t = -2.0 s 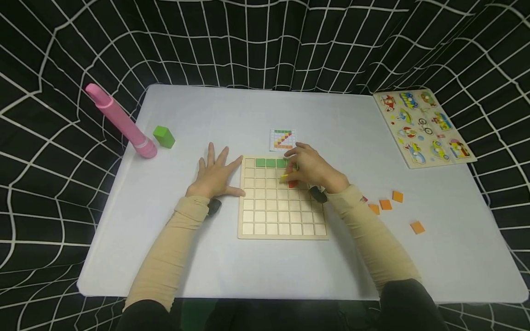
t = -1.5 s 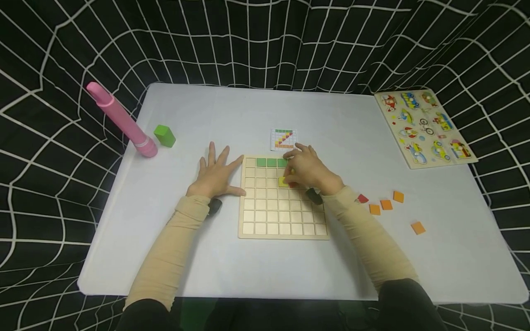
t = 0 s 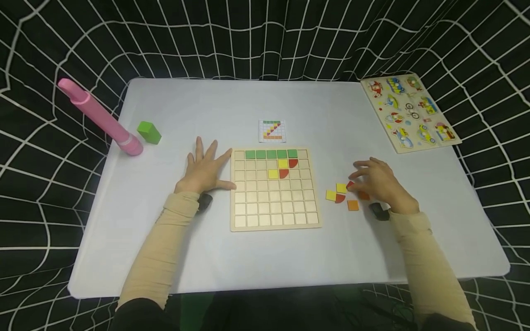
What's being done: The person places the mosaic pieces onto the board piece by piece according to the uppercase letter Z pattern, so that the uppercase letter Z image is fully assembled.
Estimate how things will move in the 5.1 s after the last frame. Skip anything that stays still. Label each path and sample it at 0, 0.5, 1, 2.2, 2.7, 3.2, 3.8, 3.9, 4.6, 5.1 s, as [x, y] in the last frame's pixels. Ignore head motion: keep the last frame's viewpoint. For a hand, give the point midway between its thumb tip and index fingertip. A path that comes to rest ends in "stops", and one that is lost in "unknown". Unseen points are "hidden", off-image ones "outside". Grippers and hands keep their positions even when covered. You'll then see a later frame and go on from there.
red quarter-circle tile: [350, 186] [351, 184] [310, 176] [272, 185] stops
yellow square tile: [341, 188] [341, 188] [341, 188] [341, 188] [341, 188] [341, 188] [337, 180] [331, 177] [263, 185] [263, 186]
right hand: [355, 185] [357, 185] [316, 175] [278, 184] [326, 167] [349, 187] [346, 181] [341, 177] [270, 185] [272, 184]

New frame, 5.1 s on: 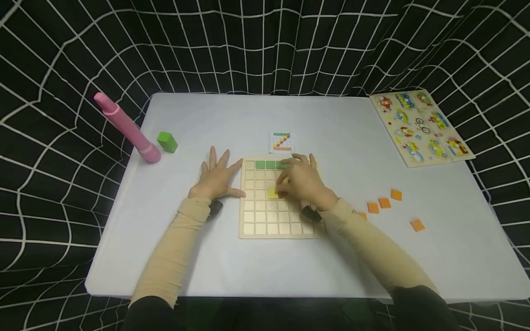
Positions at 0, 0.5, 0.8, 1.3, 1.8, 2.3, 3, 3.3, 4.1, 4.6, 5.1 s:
red quarter-circle tile: [349, 209] [349, 209] [349, 209] [349, 208] [349, 197] [311, 187] [271, 203] stops
right hand: [281, 192] [300, 188] [348, 196] [355, 213] [357, 200] [319, 189] [278, 207] [276, 207] [316, 186] [348, 206] [348, 208]

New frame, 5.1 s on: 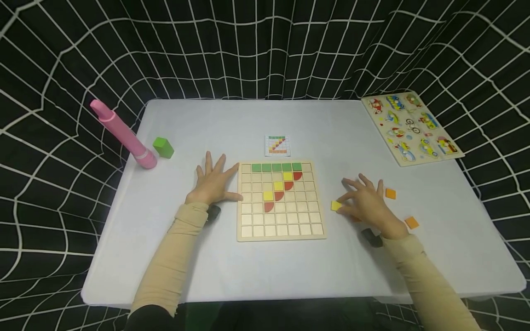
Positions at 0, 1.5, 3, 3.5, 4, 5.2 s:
yellow square tile: [336, 206] [257, 205] stops
orange square tile: [357, 217] [357, 217] [357, 217] [356, 216] [345, 201] [258, 215]
right hand: [344, 208] [264, 206] [356, 194] [364, 217] [356, 202] [264, 216]

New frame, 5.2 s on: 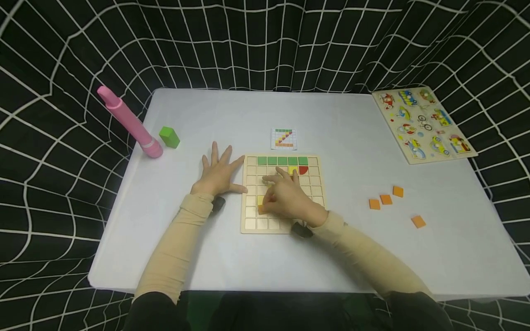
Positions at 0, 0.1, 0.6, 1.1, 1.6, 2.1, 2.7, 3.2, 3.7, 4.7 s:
orange square tile: [374, 203] [374, 203] [374, 203] [374, 203] [374, 203] [375, 205] [342, 192] [284, 203] [274, 209] [274, 212]
right hand: [268, 211] [267, 211] [270, 211] [321, 193] [374, 199] [384, 207] [353, 193] [295, 203] [282, 209] [356, 184]

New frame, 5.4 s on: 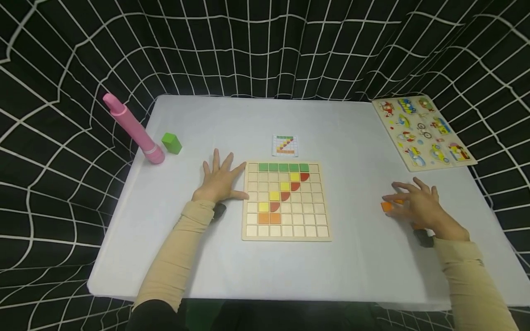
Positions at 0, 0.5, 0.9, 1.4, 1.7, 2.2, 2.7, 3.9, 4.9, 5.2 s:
orange square tile: [387, 207] [383, 204] [351, 196] [299, 209] [288, 215] stops
orange square tile: [399, 200] [399, 200] [399, 200] [399, 200] [399, 200] [399, 200] [399, 200] [399, 198] [320, 201] [301, 214]
right hand: [392, 207] [391, 205] [361, 197] [309, 207] [295, 216] [293, 216] [320, 190] [408, 199] [330, 202] [311, 214]

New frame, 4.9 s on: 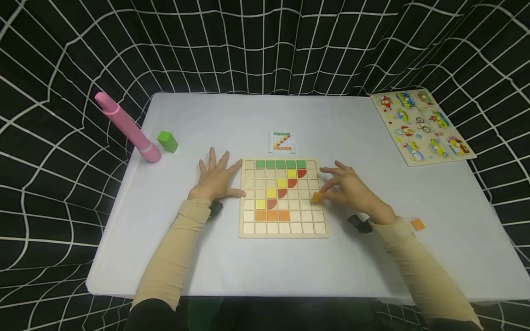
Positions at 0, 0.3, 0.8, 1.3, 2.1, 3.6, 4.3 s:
orange square tile: [316, 198] [298, 211] [295, 215] stops
orange square tile: [417, 224] [417, 224] [417, 224] [417, 224] hidden [340, 202] [304, 214]
right hand: [327, 199] [307, 211] [303, 216] [331, 196] [413, 215] [349, 203] [315, 217]

